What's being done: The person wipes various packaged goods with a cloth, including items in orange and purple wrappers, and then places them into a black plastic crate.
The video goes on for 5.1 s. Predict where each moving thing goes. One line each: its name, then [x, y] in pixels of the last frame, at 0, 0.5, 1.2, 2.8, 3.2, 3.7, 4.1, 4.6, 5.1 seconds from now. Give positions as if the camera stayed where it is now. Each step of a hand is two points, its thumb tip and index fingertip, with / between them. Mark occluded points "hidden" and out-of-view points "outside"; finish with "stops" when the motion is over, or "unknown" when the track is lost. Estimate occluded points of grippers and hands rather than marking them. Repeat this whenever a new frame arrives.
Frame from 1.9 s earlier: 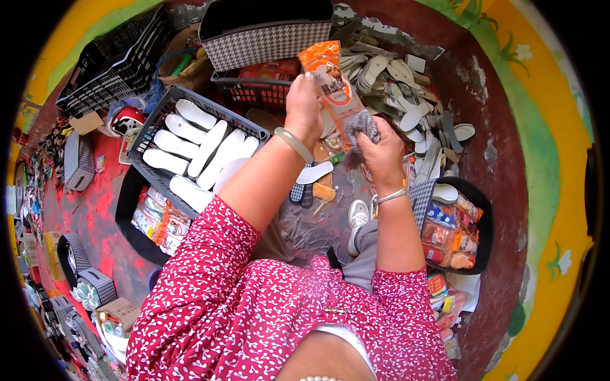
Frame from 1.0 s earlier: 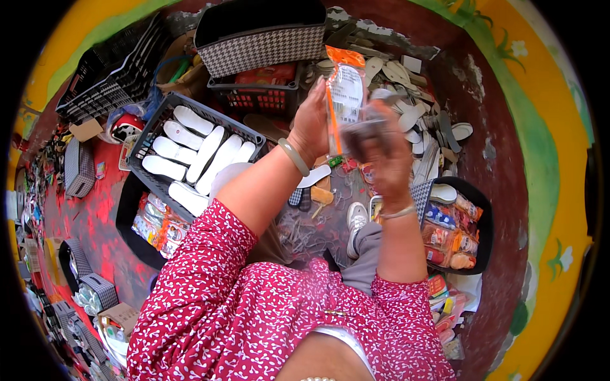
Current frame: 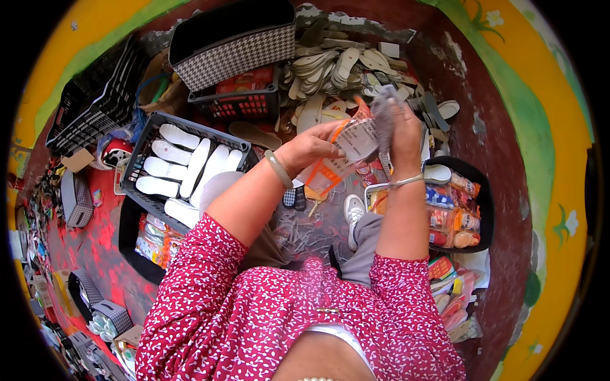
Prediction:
orange insole packet: [341, 150] [342, 150] [346, 159] [309, 88] [302, 88] [339, 93] [355, 117] [344, 147] [330, 185]
grey cloth: [384, 116] [402, 123] [382, 119] [341, 158] [358, 153] [322, 135] [351, 126] [348, 128] [362, 139]
left hand: [341, 157]/[364, 126] [335, 140]/[361, 126] [343, 165]/[362, 147] [305, 91]/[302, 73] [293, 89]/[295, 68] [309, 93]/[337, 91] [342, 119]/[365, 119] [342, 111]/[364, 111] [357, 191]/[367, 175]
right hand: [390, 100]/[380, 97] [415, 114]/[389, 87] [372, 111]/[376, 110] [343, 122]/[342, 120] [361, 122]/[352, 122] [317, 139]/[322, 105] [352, 116]/[367, 90] [349, 114]/[360, 94] [368, 112]/[372, 113]

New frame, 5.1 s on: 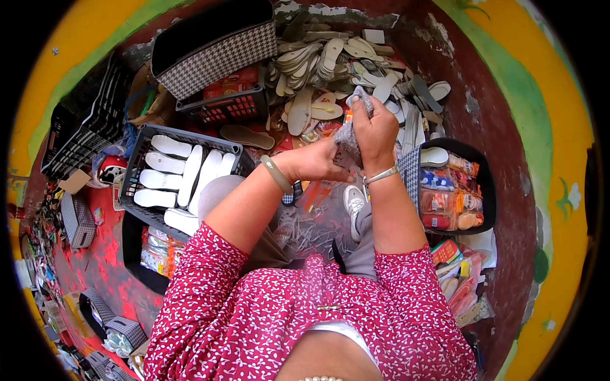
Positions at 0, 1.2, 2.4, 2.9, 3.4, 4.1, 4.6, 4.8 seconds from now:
orange insole packet: [324, 179] [320, 169] [322, 138] [338, 154] [275, 97] [296, 88] [291, 93] [309, 87]
grey cloth: [352, 129] [330, 115] [385, 90] [364, 97] [335, 149] [324, 134] [386, 97] [294, 129]
left hand: [352, 182]/[361, 164] [335, 155]/[351, 141] [317, 139]/[340, 106] [333, 163]/[358, 132] [265, 95]/[267, 59] [274, 77]/[286, 65] [275, 90]/[303, 71] [278, 88]/[315, 80]
right hand: [355, 100]/[360, 101] [322, 117]/[325, 100] [381, 90]/[379, 78] [358, 100]/[356, 89] [334, 119]/[322, 128] [328, 130]/[325, 111] [405, 91]/[391, 72] [301, 146]/[291, 117]

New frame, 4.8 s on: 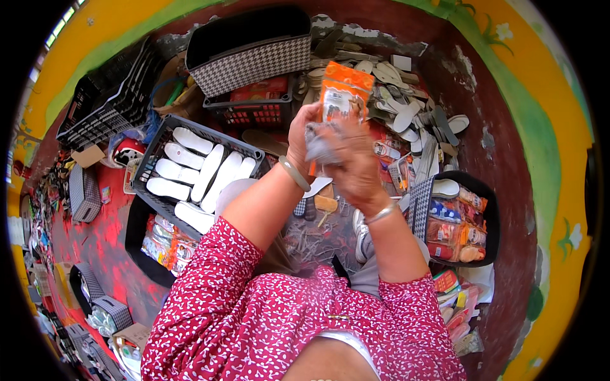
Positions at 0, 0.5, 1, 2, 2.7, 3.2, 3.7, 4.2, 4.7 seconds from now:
orange insole packet: [343, 107] [354, 148] [352, 156] [359, 165] [352, 164] [341, 176] [312, 130] [256, 165] [203, 209]
grey cloth: [323, 145] [354, 123] [367, 128] [392, 130] [375, 125] [353, 134] [382, 167] [329, 243] [277, 287]
left hand: [314, 103]/[349, 101] [336, 112]/[366, 115] [359, 147]/[373, 113] [357, 163]/[375, 129] [349, 155]/[368, 122] [351, 160]/[367, 133] [304, 120]/[317, 78] [244, 159]/[250, 107] [191, 203]/[194, 157]
right hand: [327, 161]/[323, 132] [351, 136]/[359, 107] [365, 136]/[374, 113] [394, 121]/[393, 113] [378, 127]/[379, 111] [370, 138]/[366, 113] [394, 134]/[370, 132] [325, 211]/[312, 204] [267, 256]/[247, 247]

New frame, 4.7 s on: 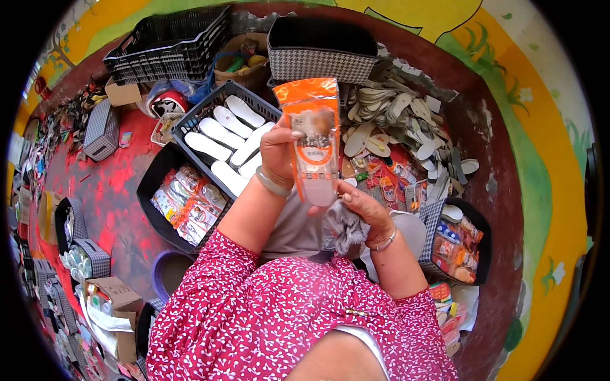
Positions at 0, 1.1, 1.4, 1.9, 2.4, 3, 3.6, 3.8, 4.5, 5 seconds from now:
orange insole packet: [314, 138] [316, 144] [324, 149] [297, 136] [185, 117] [189, 203] [182, 193] [182, 193] hidden hidden
grey cloth: [343, 229] [396, 165] [338, 128] [322, 162] [317, 196] [291, 186] [292, 191] [284, 191] [438, 182] [441, 186]
left hand: [297, 133]/[316, 100] [316, 165]/[332, 134] [328, 166]/[340, 144] [297, 151]/[311, 120] [191, 134]/[191, 117] [190, 209]/[189, 206] [217, 204]/[216, 198] [221, 208]/[221, 202] [207, 131]/[213, 135] [359, 159]/[359, 159]
right hand: [346, 196]/[324, 189] [419, 152]/[408, 133] [343, 136]/[341, 113] [329, 192]/[317, 170] [325, 200]/[317, 181] [302, 186]/[294, 168] [300, 189]/[295, 174] [296, 189]/[285, 178] [466, 171]/[452, 168] [464, 175]/[453, 175]

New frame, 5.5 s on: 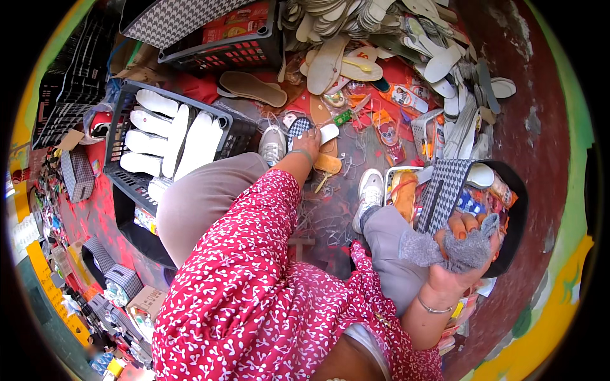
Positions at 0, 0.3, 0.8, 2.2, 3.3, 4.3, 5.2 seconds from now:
grey cloth: [454, 248] [446, 245] [438, 244] [412, 259] [374, 269] [359, 286] [359, 298]
white insole: [323, 134] [325, 135] [294, 125] [326, 204] [314, 162] [290, 182] [291, 187]
houndstooth insole: [298, 131] [298, 131] [298, 131] [334, 164] [302, 128] [232, 89] [232, 89]
dark plaid insole: [308, 161] [308, 161] [308, 161] [304, 154] [281, 131] [190, 95] [190, 95]
left hand: [314, 147]/[317, 130] [317, 145]/[314, 132] [284, 125]/[284, 124] [322, 180]/[321, 176] [308, 149]/[304, 148] [301, 162]/[308, 151] [303, 166]/[309, 158]
right hand: [499, 230]/[485, 217] [491, 227]/[475, 216] [486, 227]/[465, 220] [459, 237]/[439, 230] [421, 245]/[406, 233] [410, 264]/[392, 251] [405, 275]/[386, 265]

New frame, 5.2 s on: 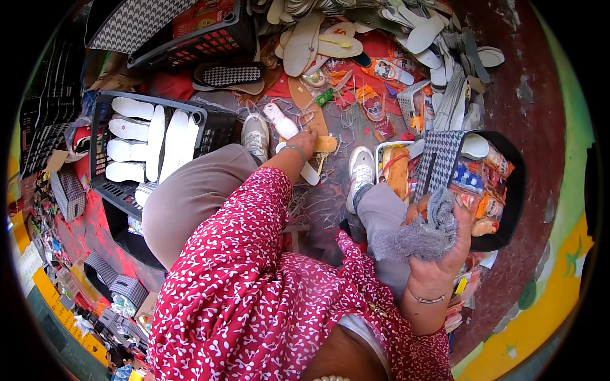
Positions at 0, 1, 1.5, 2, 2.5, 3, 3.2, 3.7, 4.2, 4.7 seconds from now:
grey cloth: [424, 233] [423, 225] [425, 234] [448, 231] [358, 175] [290, 206] [286, 193] [306, 187] [299, 172] [328, 139]
white insole: [301, 166] [315, 165] [312, 149] [315, 133] [251, 173] [192, 143] [226, 127] [275, 149] [220, 167] [50, 279]
orange-tan insole: [322, 144] [316, 148] [297, 145] [310, 134] [193, 224] [154, 193] [168, 157] [196, 128] [161, 152] [280, 98]
small pink-white insole: [281, 120] [290, 139] hidden hidden hidden hidden hidden hidden hidden hidden
left hand: [309, 143]/[312, 135] [312, 154]/[313, 149] [294, 139]/[289, 136] [317, 128]/[318, 120] [259, 156]/[255, 101] [196, 131]/[198, 110] [215, 101]/[221, 69] [242, 113]/[237, 94] [210, 142]/[218, 104] unknown
right hand: [458, 201]/[440, 197] [463, 196]/[449, 184] [467, 203]/[451, 193] [509, 214]/[486, 230] [368, 139]/[359, 138] [270, 153]/[259, 143] [267, 142]/[256, 122] [288, 133]/[276, 117] [284, 127]/[267, 111] [338, 101]/[310, 105]

